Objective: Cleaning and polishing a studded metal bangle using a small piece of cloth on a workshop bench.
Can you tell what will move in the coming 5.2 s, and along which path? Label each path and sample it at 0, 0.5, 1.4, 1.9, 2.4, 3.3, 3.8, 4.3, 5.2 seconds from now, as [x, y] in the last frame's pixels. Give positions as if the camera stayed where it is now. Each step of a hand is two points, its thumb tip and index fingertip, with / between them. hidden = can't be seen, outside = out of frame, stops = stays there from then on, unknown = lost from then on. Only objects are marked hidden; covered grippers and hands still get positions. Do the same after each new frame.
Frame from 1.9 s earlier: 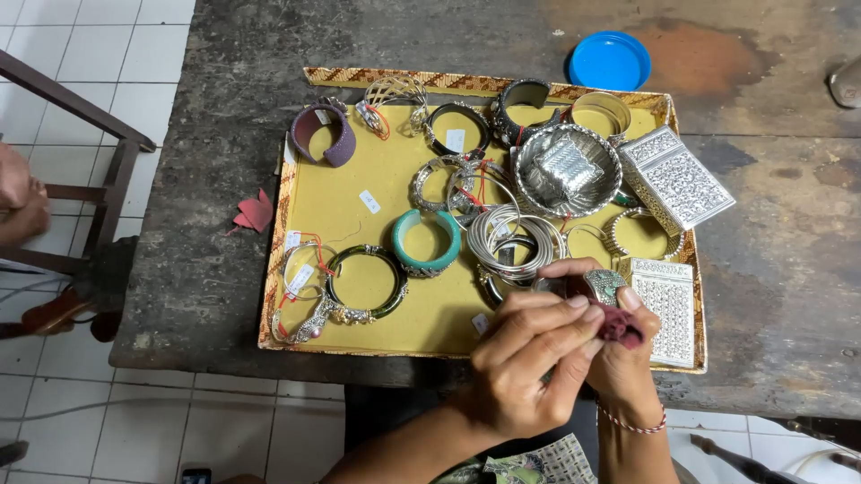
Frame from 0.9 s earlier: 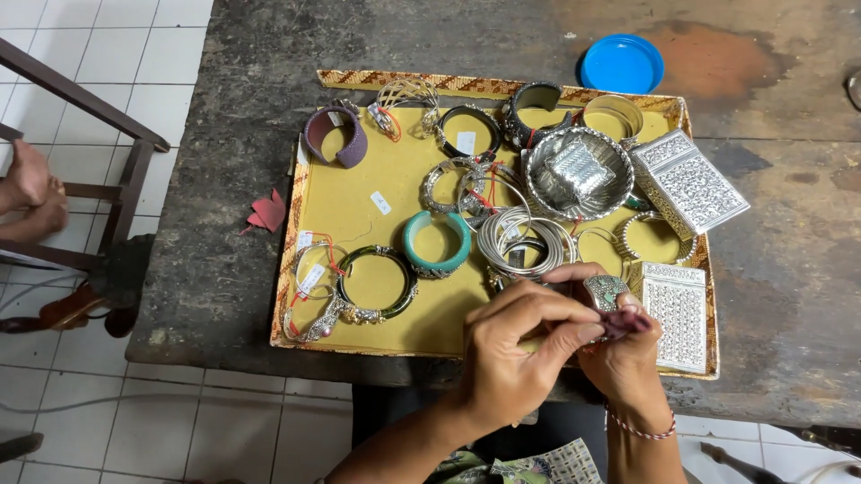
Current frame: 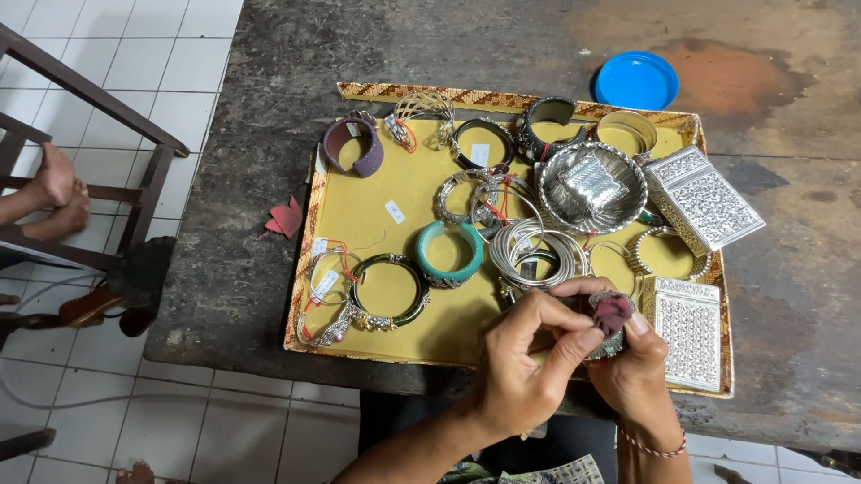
silver cuff bangle with turquoise studs: [601, 327] [602, 322] [589, 324] [589, 330] [609, 306] [621, 314] [625, 321] [616, 324] [601, 313]
small maroon polishing cloth: [612, 313] [599, 303] [604, 294] [601, 284] [572, 298] [587, 323] [602, 337] [602, 350] [592, 270]
left hand: [593, 332]/[583, 330] [584, 324]/[576, 324] [586, 315]/[581, 307] [580, 302]/[573, 295] [552, 299]/[553, 291] [559, 327]/[576, 324] [580, 351]/[592, 344] [592, 355]/[590, 349] [585, 306]/[580, 282]
right hand: [628, 319]/[562, 286] [636, 309]/[561, 287] [630, 307]/[579, 311] [627, 312]/[569, 293] [674, 287]/[603, 262] [654, 281]/[603, 281] [655, 285]/[600, 292] [646, 273]/[591, 280] [635, 321]/[605, 261]

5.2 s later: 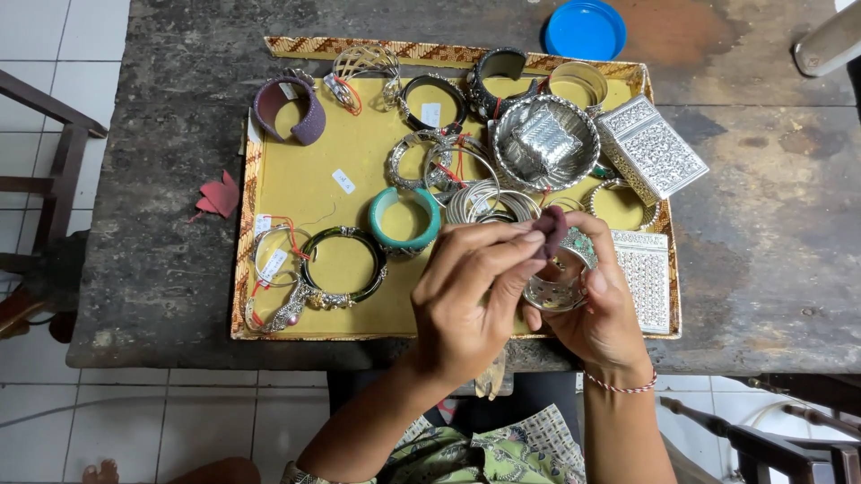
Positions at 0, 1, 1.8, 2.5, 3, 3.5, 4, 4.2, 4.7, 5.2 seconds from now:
small maroon polishing cloth: [550, 230] [558, 237] [544, 235] [540, 228] [552, 240] [551, 235] [588, 259] [556, 235] [589, 256] [542, 238]
left hand: [546, 267]/[539, 243] [559, 261]/[559, 253] [535, 258]/[533, 244] [525, 239]/[522, 234] [547, 258]/[544, 248] [546, 248]/[548, 248] [584, 274]/[582, 269] [544, 236]/[540, 236] [585, 273]/[583, 267] [554, 259]/[565, 255]
right hand: [594, 279]/[562, 222] [556, 319]/[553, 232] [547, 320]/[538, 238] [563, 296]/[541, 241] [572, 292]/[550, 241] [581, 290]/[551, 233] [589, 287]/[549, 225] [579, 291]/[546, 236] [594, 285]/[554, 223] [591, 284]/[559, 233]

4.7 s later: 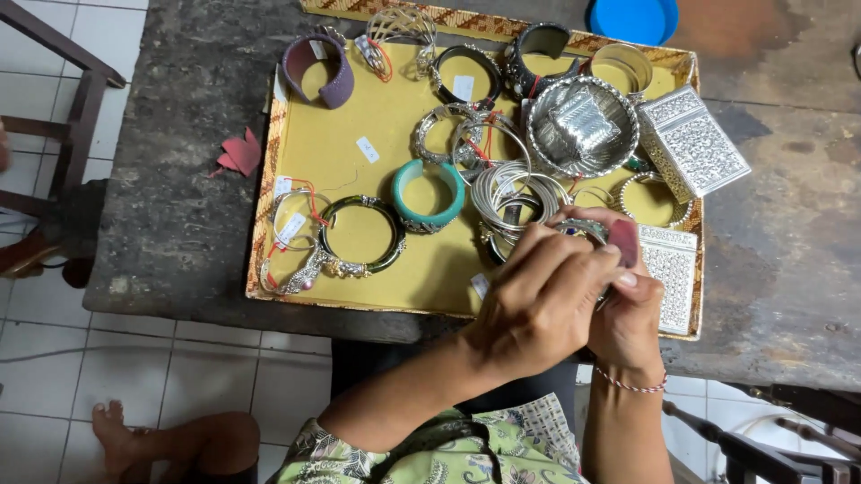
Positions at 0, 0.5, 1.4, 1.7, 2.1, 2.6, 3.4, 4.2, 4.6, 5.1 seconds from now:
silver cuff bangle with turquoise studs: [587, 250] [584, 276] [580, 264] [592, 257] [588, 261] [578, 263] [601, 271] [591, 265] [580, 265] [591, 267]
small maroon polishing cloth: [623, 243] [576, 221] [553, 209] [582, 215] [578, 219] [558, 203] [596, 222] [575, 205] [566, 207] [592, 219]
left hand: [617, 261]/[615, 255] [586, 244]/[598, 241] [581, 231]/[569, 229] [599, 254]/[601, 239] [598, 242]/[588, 240] [574, 219]/[571, 218] [606, 246]/[612, 246] [585, 233]/[586, 228] [573, 227]/[577, 226] [591, 243]/[596, 238]
right hand: [619, 275]/[583, 209] [615, 274]/[586, 220] [605, 265]/[577, 222] [610, 255]/[580, 217] [607, 256]/[583, 211] [605, 254]/[574, 207] [630, 237]/[586, 206] [619, 239]/[576, 223] [603, 234]/[565, 225] [616, 234]/[578, 218]

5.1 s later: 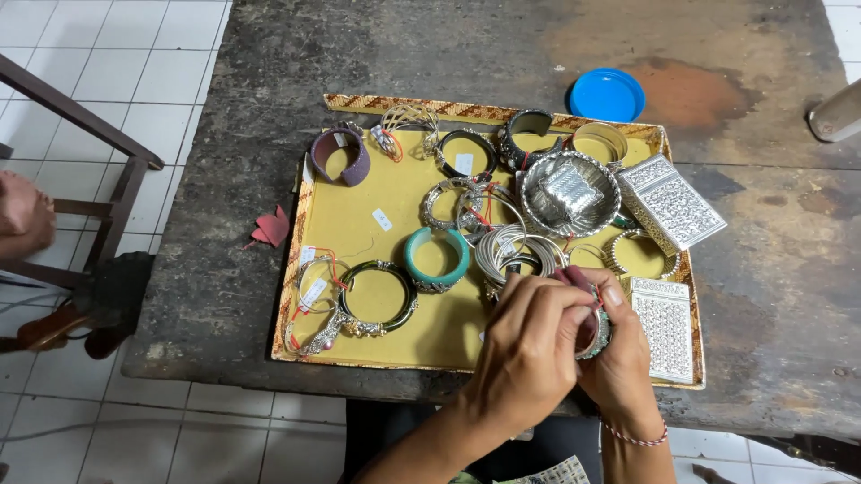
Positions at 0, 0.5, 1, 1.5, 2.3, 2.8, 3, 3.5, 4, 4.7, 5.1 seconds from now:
silver cuff bangle with turquoise studs: [589, 324] [572, 322] [574, 323] [581, 303] [571, 310] [569, 314] [571, 305] [574, 307] [576, 310] [582, 319] [591, 324]
small maroon polishing cloth: [577, 281] [540, 274] [548, 271] [599, 345] [594, 349] [592, 352] [591, 353] [599, 356] [594, 369] [600, 359] [603, 353]
left hand: [578, 302]/[583, 298] [540, 280]/[544, 279] [549, 281]/[553, 280] [597, 314]/[600, 303] [582, 348]/[586, 342] [579, 353]/[580, 348] [587, 323]/[589, 317] [600, 328]/[603, 322] [599, 336]/[610, 338] [592, 366]/[596, 362] [607, 322]/[612, 319]
right hand: [608, 292]/[573, 278] [595, 292]/[556, 285] [596, 294]/[560, 290] [606, 295]/[562, 282] [604, 292]/[558, 283] stops

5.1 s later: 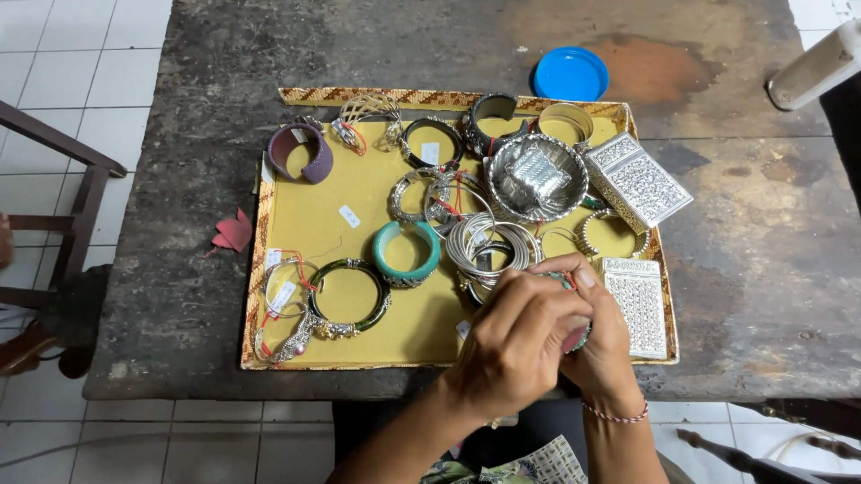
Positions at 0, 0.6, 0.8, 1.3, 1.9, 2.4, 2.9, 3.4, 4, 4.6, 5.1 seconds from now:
silver cuff bangle with turquoise studs: [565, 307] [556, 303] [555, 312] [562, 314] [556, 313] [551, 317] [555, 315] [546, 321] [558, 308] [558, 301] [555, 297]
small maroon polishing cloth: [574, 337] [566, 333] [546, 311] [542, 303] [540, 302] [515, 288] [539, 307] [509, 311] [567, 339] hidden hidden
left hand: [577, 306]/[582, 302] [573, 304]/[571, 298] [541, 282]/[544, 277] [538, 273]/[543, 273] [531, 273]/[536, 266] [506, 263]/[510, 260] [534, 279]/[535, 274] [502, 289]/[504, 283] [570, 308]/[571, 302] [575, 350]/[577, 343] [560, 349]/[562, 338]
right hand: [575, 272]/[530, 273] [567, 272]/[526, 275] [567, 273]/[529, 283] [583, 275]/[543, 266] [568, 271]/[548, 299] [575, 279]/[532, 279] [576, 282]/[536, 277] [569, 279]/[525, 282] [575, 281]/[535, 281] [586, 271]/[544, 274] [589, 263]/[536, 270]

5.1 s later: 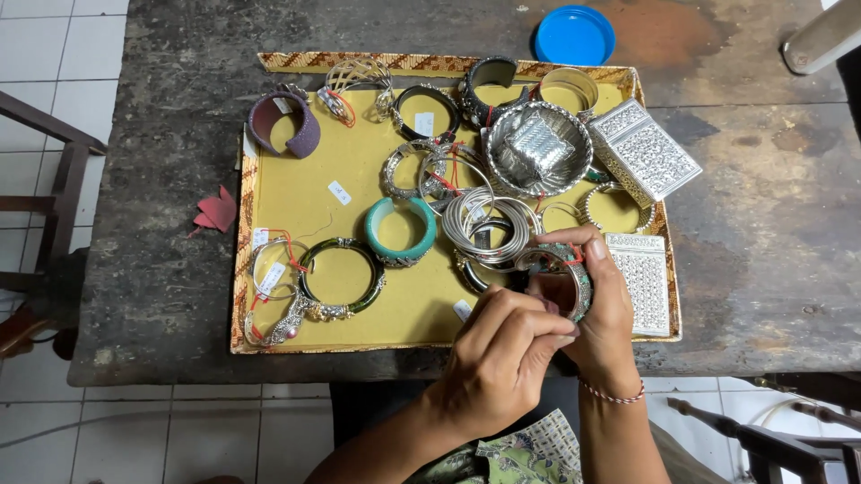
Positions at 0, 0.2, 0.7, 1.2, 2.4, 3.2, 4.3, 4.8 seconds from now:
silver cuff bangle with turquoise studs: [557, 276] [552, 273] [532, 291] [546, 273] [563, 286] [554, 286] [549, 270] [556, 293]
small maroon polishing cloth: hidden hidden [499, 290] hidden hidden hidden [573, 277] [536, 285]
left hand: [564, 331]/[566, 319] [551, 317]/[557, 322] [503, 273]/[504, 263] [460, 224]/[461, 216] [561, 281]/[573, 273] [530, 253]/[548, 258] [590, 316]/[592, 302] [532, 265]/[536, 261]
right hand: [593, 239]/[537, 247] [603, 239]/[540, 239] [585, 285]/[533, 218] [588, 268]/[560, 249] [597, 245]/[534, 246] [585, 258]/[541, 239] [584, 251]/[536, 249] [589, 262]/[545, 251]

